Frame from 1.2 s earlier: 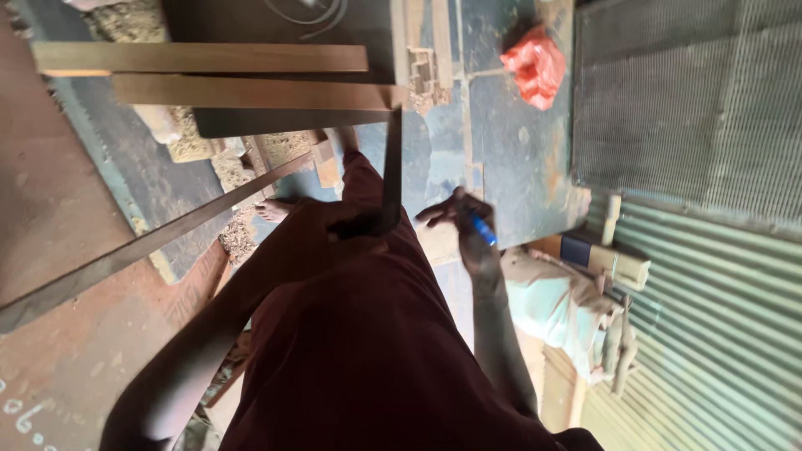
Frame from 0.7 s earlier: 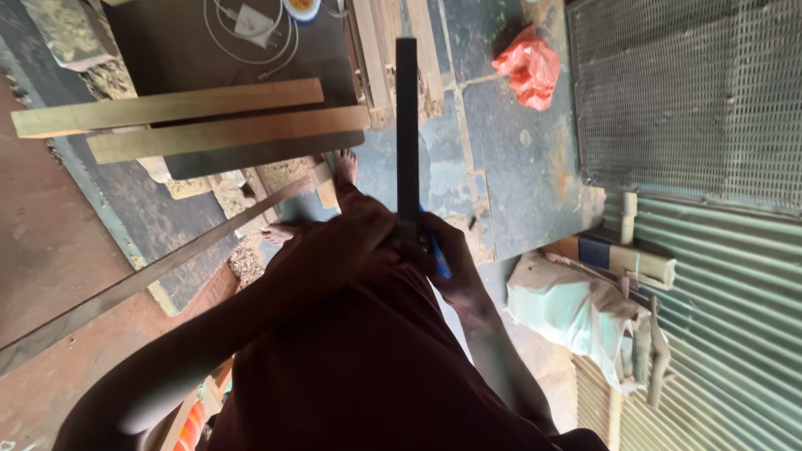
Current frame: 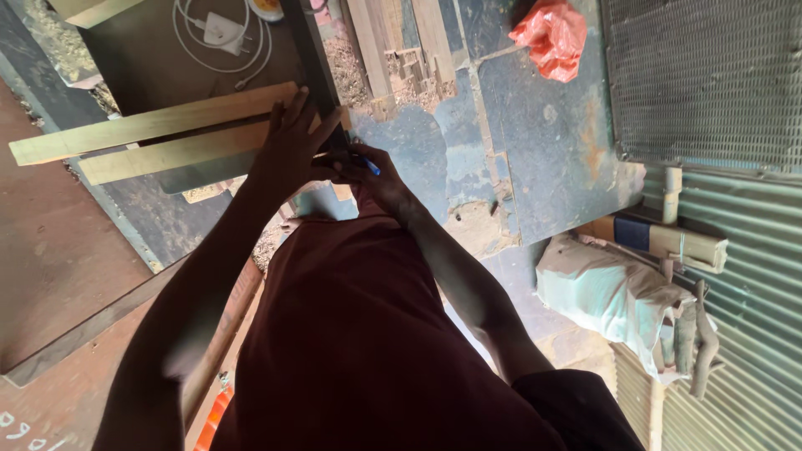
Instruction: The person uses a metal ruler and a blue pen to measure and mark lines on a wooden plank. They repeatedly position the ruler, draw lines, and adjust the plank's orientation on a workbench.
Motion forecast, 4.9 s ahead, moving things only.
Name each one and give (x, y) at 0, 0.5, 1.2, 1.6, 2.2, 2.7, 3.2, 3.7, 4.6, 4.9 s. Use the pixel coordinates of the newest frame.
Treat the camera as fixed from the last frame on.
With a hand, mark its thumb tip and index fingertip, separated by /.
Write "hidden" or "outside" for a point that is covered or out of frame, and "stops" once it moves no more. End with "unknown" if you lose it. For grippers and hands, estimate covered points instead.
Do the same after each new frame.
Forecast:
blue pen: (368, 164) (366, 154) (360, 146) (358, 147) (358, 150) (359, 150) (359, 151) (363, 142) (407, 135) (377, 124)
left hand: (338, 177)/(336, 107) (331, 172)/(329, 103) (335, 163)/(334, 108) (333, 162)/(332, 107) (336, 159)/(331, 106) (335, 159)/(332, 104) (337, 157)/(330, 102) (338, 143)/(329, 101) (327, 137)/(319, 137) (330, 137)/(322, 130)
right hand: (344, 166)/(348, 147) (340, 144)/(332, 145) (340, 137)/(330, 137) (340, 137)/(329, 136) (340, 135)/(329, 137) (341, 134)/(332, 138) (341, 133)/(330, 138) (342, 133)/(334, 137) (390, 118)/(384, 113) (354, 116)/(353, 106)

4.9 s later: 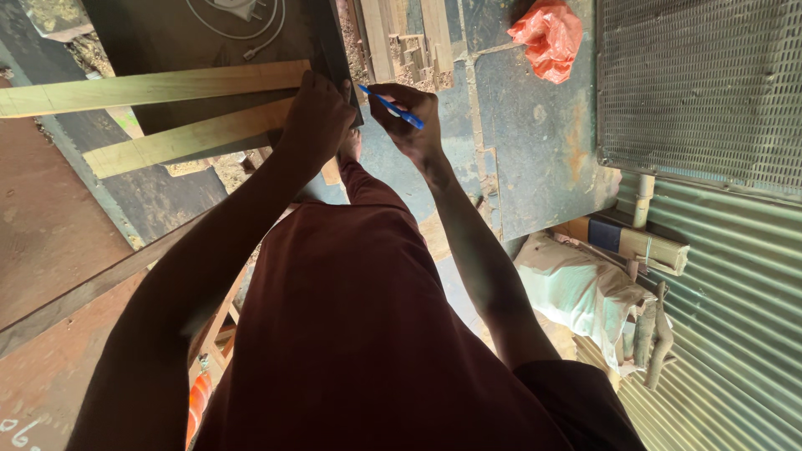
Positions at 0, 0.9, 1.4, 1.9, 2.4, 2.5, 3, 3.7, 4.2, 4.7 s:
dark metal L-shaped ruler (try square): (337, 56) (336, 56) (340, 56) (337, 55) (336, 55) (335, 55) (336, 55) (404, 42) (466, 97) (408, 110)
blue pen: (393, 108) (398, 134) (411, 112) (402, 104) (392, 102) (390, 101) (392, 100) (454, 111) (492, 164) (431, 175)
light wooden plank: (223, 129) (223, 129) (223, 129) (223, 129) (223, 129) (223, 129) (223, 129) (219, 135) (236, 156) (220, 136)
left hand: (340, 117)/(332, 110) (343, 119)/(338, 109) (343, 121)/(342, 91) (351, 140)/(346, 82) (347, 141)/(346, 82) (347, 141)/(345, 81) (344, 139)/(345, 82) (257, 143)/(231, 118) (267, 166)/(246, 126) (261, 156)/(238, 106)
right hand: (371, 98)/(371, 87) (377, 131)/(375, 130) (392, 98)/(383, 107) (377, 98)/(378, 86) (368, 95)/(368, 86) (369, 93)/(367, 84) (378, 100)/(374, 122) (424, 127)/(420, 125) (461, 163)/(459, 175) (412, 178)/(406, 180)

